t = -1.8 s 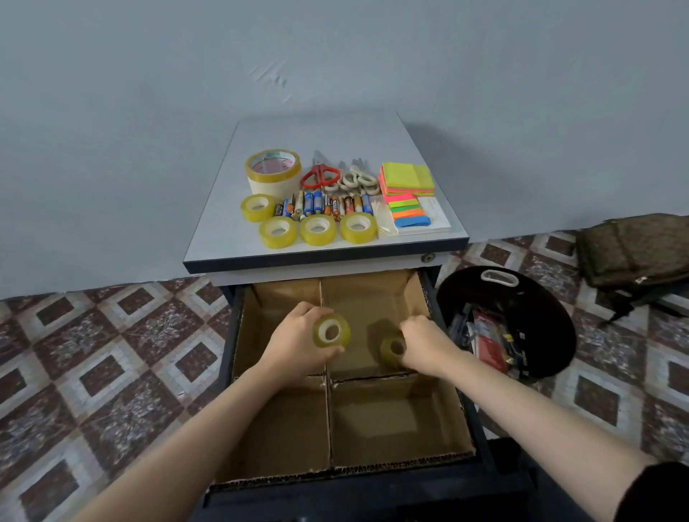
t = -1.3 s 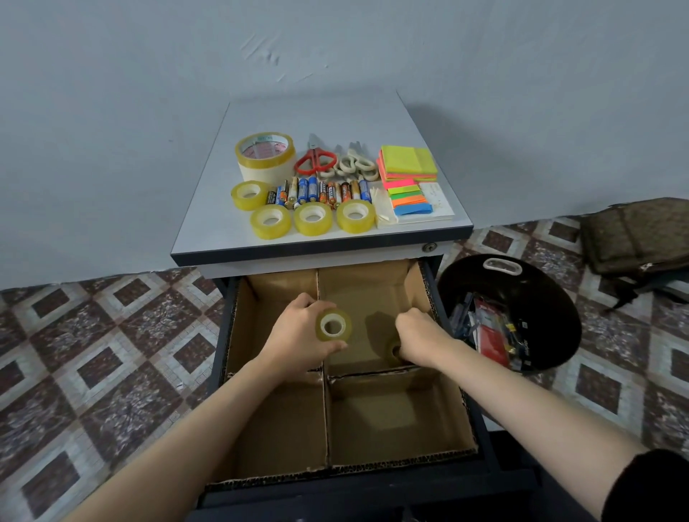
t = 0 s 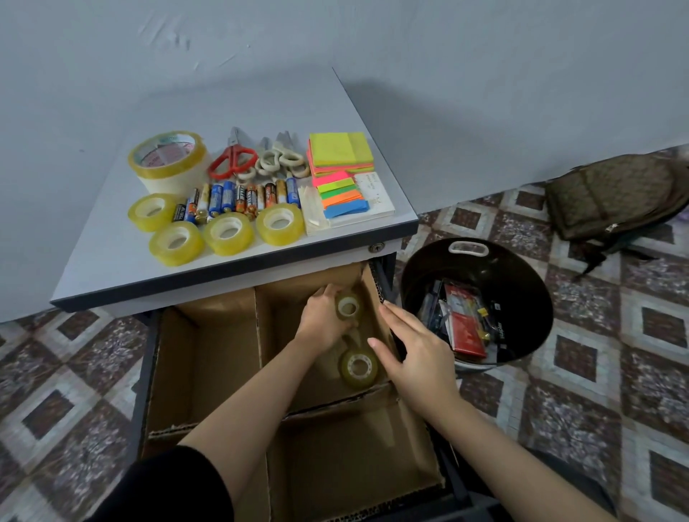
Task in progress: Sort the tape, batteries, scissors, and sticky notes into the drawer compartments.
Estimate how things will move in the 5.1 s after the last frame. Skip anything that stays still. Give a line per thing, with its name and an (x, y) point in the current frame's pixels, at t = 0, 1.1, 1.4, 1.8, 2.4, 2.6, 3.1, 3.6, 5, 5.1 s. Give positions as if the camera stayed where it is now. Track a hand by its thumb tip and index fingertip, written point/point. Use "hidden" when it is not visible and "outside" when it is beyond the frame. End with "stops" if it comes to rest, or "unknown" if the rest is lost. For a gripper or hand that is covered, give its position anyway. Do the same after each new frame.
small yellowish clear tape roll: (228, 232) (228, 232) (230, 235) (231, 238) (284, 312) (300, 327) (312, 322) hidden (294, 329) (294, 329)
left hand: (357, 320)/(344, 286) (252, 255)/(247, 234) (272, 236)/(260, 209) (235, 248)/(226, 233) (289, 325)/(285, 308) (306, 336)/(302, 318) (317, 326)/(313, 290) (306, 325)/(306, 303) (124, 290)/(101, 253) (133, 292)/(103, 253)
right hand: (373, 336)/(377, 303) (372, 337)/(380, 308) (372, 337)/(379, 307) (372, 335)/(380, 304) (373, 334)/(379, 302) (371, 334)/(379, 303) (372, 335)/(380, 302) (371, 335)/(379, 303) (173, 173)/(165, 158) (177, 168)/(164, 152)

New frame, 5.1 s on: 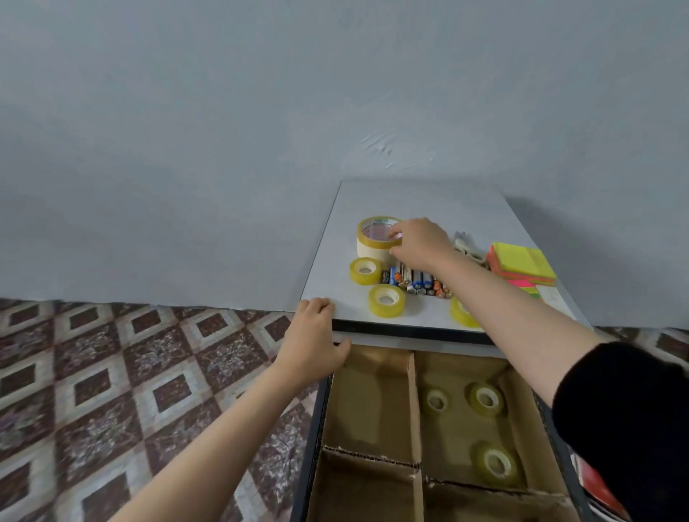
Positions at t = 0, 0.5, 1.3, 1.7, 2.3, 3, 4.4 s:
large thin yellow tape roll: (380, 231) (378, 231) (449, 228) (466, 232) (471, 235) (507, 347) (444, 443)
large cream masking tape roll: (376, 249) (376, 249) (376, 249) (383, 242) (378, 218) (398, 344) (400, 395)
left hand: (349, 327)/(333, 292) (353, 331)/(335, 294) (348, 276)/(335, 251) (376, 251)/(375, 237) (375, 226)/(373, 225) (389, 376)/(394, 371) (392, 419)/(397, 413)
right hand: (396, 246)/(385, 232) (392, 243)/(380, 239) (459, 249)/(453, 241) (475, 250)/(470, 239) (482, 253)/(477, 242) (531, 386)/(520, 369) (481, 441)/(464, 437)

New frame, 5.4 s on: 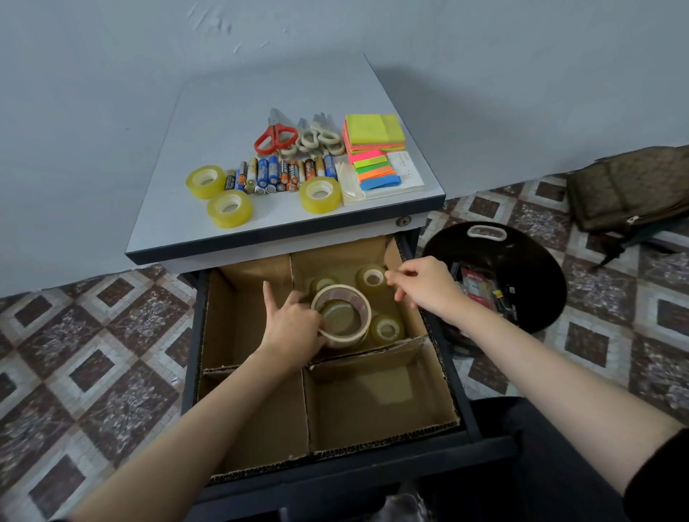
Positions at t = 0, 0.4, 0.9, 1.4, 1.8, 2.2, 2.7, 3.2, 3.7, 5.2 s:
left hand: (332, 331)/(323, 323) (342, 340)/(348, 287) (353, 337)/(355, 280) (360, 336)/(353, 278) (358, 338)/(353, 280) (357, 338)/(353, 281) (357, 340)/(347, 282) (353, 341)/(344, 280) (361, 335)/(346, 275) (343, 315)/(335, 275)

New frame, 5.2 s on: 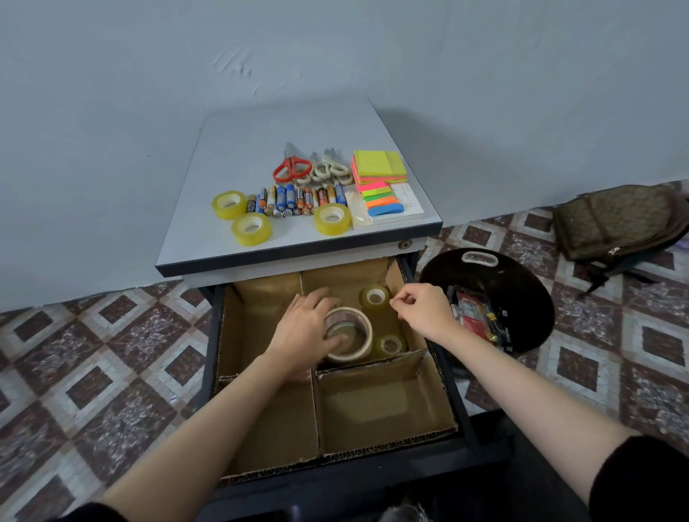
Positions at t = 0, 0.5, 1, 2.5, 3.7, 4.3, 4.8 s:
gold and white battery: (271, 197) (271, 197) (271, 197) (247, 313) (254, 458) (249, 473) (246, 470)
blue battery: (291, 196) (291, 196) (291, 196) (299, 273) (284, 351) (282, 354) (270, 370)
left hand: (349, 327)/(341, 290) (272, 242)/(263, 224) (275, 208)/(272, 171) (258, 328)/(255, 292) (261, 434)/(266, 431) (249, 436)/(248, 436) (202, 399)/(225, 381)
right hand: (392, 296)/(392, 306) (335, 206)/(335, 211) (290, 203)/(274, 170) (290, 290)/(286, 264) (275, 354)/(271, 338) (274, 358)/(273, 335) (267, 381)/(266, 370)

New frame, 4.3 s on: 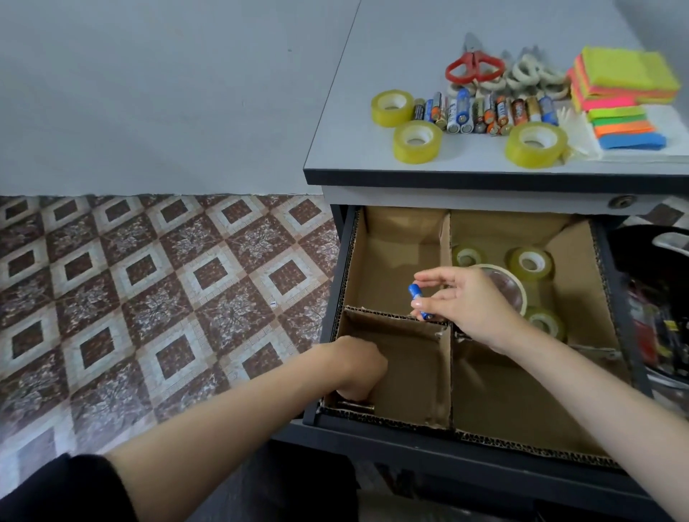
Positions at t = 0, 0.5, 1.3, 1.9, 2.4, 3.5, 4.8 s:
blue battery: (419, 301) (414, 319) (364, 391) (356, 391) stops
blue battery: (463, 105) (463, 105) (463, 105) (463, 105) (463, 105) (463, 105) (457, 142)
blue battery: (548, 111) (548, 111) (548, 111) (548, 111) (548, 111) (548, 111) (538, 120)
left hand: (363, 372)/(359, 371) (333, 324)/(358, 314) (346, 320)/(345, 289) (343, 323)/(346, 291) (341, 321)/(344, 290) (464, 111)/(468, 74) (465, 170)/(474, 119)
right hand: (410, 304)/(409, 277) (407, 329)/(409, 317) (378, 381)/(369, 379) (370, 383)/(365, 373) (370, 371)/(357, 366) (564, 105)/(548, 91) (527, 141)/(519, 117)

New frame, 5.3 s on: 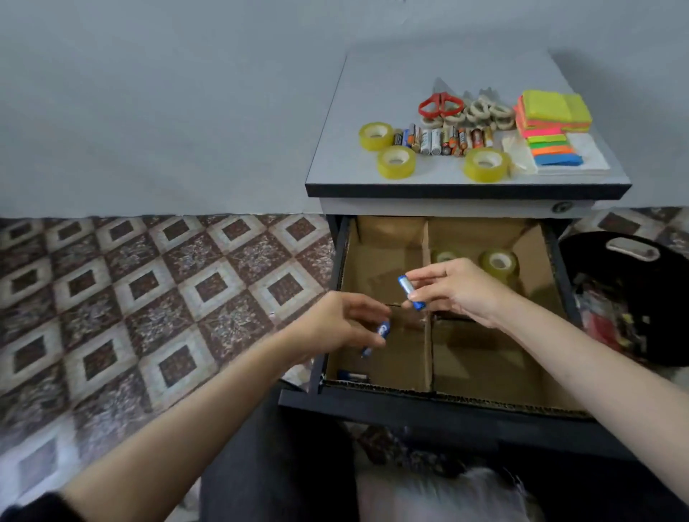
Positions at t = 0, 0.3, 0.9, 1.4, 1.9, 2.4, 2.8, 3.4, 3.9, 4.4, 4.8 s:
blue battery: (376, 338) (377, 357) (357, 370) (353, 366) (353, 366) (353, 366) (353, 366) (353, 366) hidden hidden hidden
blue battery: (411, 292) (408, 278) (404, 273) (404, 279) (351, 353) (351, 357) (353, 356) (353, 362) hidden hidden hidden
left hand: (381, 345)/(388, 319) (376, 357)/(386, 347) (363, 350)/(368, 346) (367, 328)/(377, 318) (329, 305)/(339, 282) (327, 303)/(339, 286) (339, 306)/(344, 288) (354, 283)/(355, 272) (409, 148)/(409, 148) (397, 137)/(407, 120) (396, 139)/(406, 124)
right hand: (410, 301)/(401, 280) (406, 285)/(397, 267) (402, 281)/(393, 266) (401, 286)/(393, 273) (360, 357)/(353, 351) (372, 352)/(353, 347) (374, 354)/(358, 346) (403, 288)/(397, 290) (485, 148)/(486, 149) (484, 144)/(474, 124) (483, 147)/(476, 124)

